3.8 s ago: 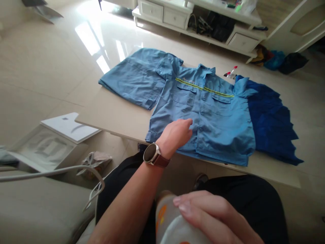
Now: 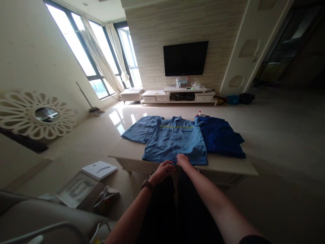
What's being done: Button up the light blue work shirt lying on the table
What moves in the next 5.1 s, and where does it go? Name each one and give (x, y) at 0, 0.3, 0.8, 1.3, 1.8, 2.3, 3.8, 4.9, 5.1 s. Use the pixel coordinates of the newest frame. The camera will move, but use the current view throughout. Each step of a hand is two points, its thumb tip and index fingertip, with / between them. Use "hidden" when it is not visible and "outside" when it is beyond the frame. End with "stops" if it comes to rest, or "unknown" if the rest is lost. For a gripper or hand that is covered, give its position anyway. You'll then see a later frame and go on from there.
left hand: (173, 165)/(172, 163) (167, 160)/(168, 159) (171, 162)/(171, 159) (168, 162)/(169, 162) (170, 157)/(171, 158) (172, 158)/(170, 159) stops

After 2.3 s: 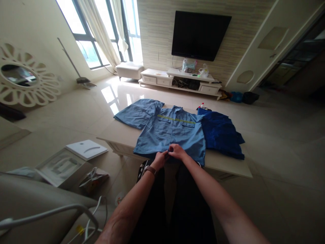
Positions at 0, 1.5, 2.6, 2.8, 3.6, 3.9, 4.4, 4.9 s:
left hand: (169, 150)/(167, 151) (170, 150)/(168, 151) (170, 149)/(168, 150) (171, 148)/(169, 150) (171, 152)/(169, 155) (172, 152)/(170, 154) (176, 158)/(175, 161) (177, 155)/(173, 161)
right hand: (170, 153)/(169, 152) (170, 151)/(170, 151) (171, 150)/(170, 150) (171, 149)/(171, 150) (173, 151)/(172, 151) (175, 148)/(174, 148) (175, 155)/(174, 154) (179, 149)/(177, 148)

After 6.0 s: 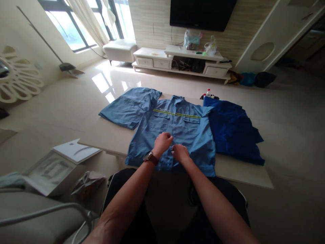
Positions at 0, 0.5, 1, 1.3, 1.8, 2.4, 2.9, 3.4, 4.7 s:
left hand: (172, 138)/(172, 143) (177, 140)/(174, 136) (175, 139)/(177, 140) (175, 139)/(178, 140) (176, 137)/(179, 136) (167, 154)/(168, 155) (175, 144)/(171, 144) (173, 137)/(174, 136) (176, 138)/(177, 139)
right hand: (174, 153)/(173, 153) (178, 137)/(179, 138) (180, 137)/(181, 139) (179, 137)/(181, 139) (181, 137)/(182, 138) (181, 138)/(180, 140) (177, 138)/(177, 140) (178, 135)/(180, 139) (179, 136)/(177, 138)

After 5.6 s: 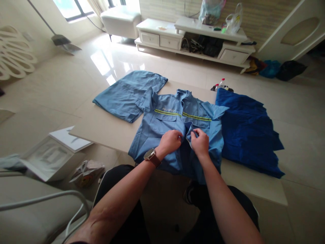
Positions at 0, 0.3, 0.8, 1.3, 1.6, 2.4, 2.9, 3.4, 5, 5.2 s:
light blue work shirt with yellow stripe: (180, 130) (179, 132) (179, 135) (179, 135) (179, 135) (179, 136) (179, 139) (179, 139) (178, 137) (177, 134)
left hand: (178, 138)/(183, 137) (176, 145)/(179, 145) (176, 154)/(178, 155) (177, 156)/(179, 154) (178, 160)/(177, 157) (179, 138)/(181, 137) (179, 138)/(182, 138) (178, 144)/(180, 143) (172, 152)/(174, 135) (175, 149)/(175, 133)
right hand: (192, 132)/(190, 133) (192, 139)/(192, 141) (184, 151)/(185, 147) (180, 143)/(183, 143) (188, 147)/(184, 143) (186, 139)/(187, 141) (186, 137)/(183, 138) (193, 133)/(191, 135) (181, 162)/(184, 141) (180, 151)/(185, 134)

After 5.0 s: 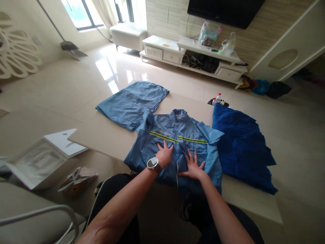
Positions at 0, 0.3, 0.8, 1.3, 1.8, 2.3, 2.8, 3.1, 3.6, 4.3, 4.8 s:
light blue work shirt with yellow stripe: (177, 148) (176, 145) (176, 142) (177, 131) stops
right hand: (179, 174)/(182, 152) (178, 162)/(183, 145) (180, 143)/(188, 130) (181, 126)/(188, 121) (191, 149)/(194, 150) (204, 144)/(206, 143) (207, 141)/(208, 140) (206, 144)/(207, 144) (195, 145)/(194, 145) (187, 145)/(188, 146) (185, 149)/(185, 148)

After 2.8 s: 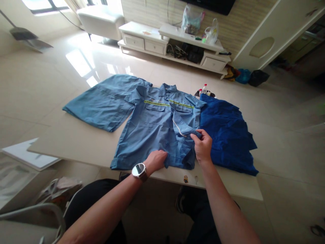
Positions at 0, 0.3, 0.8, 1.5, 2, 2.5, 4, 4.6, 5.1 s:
left hand: (162, 164)/(164, 161) (165, 152)/(168, 153) (167, 145)/(166, 145) (166, 143)/(163, 140) (164, 144)/(161, 139) (164, 141)/(163, 138) (168, 141)/(167, 143) stops
right hand: (191, 134)/(193, 133) (190, 138)/(191, 137) (179, 140)/(178, 139) (171, 141)/(173, 141) (169, 145)/(170, 143) (166, 139)/(168, 141) stops

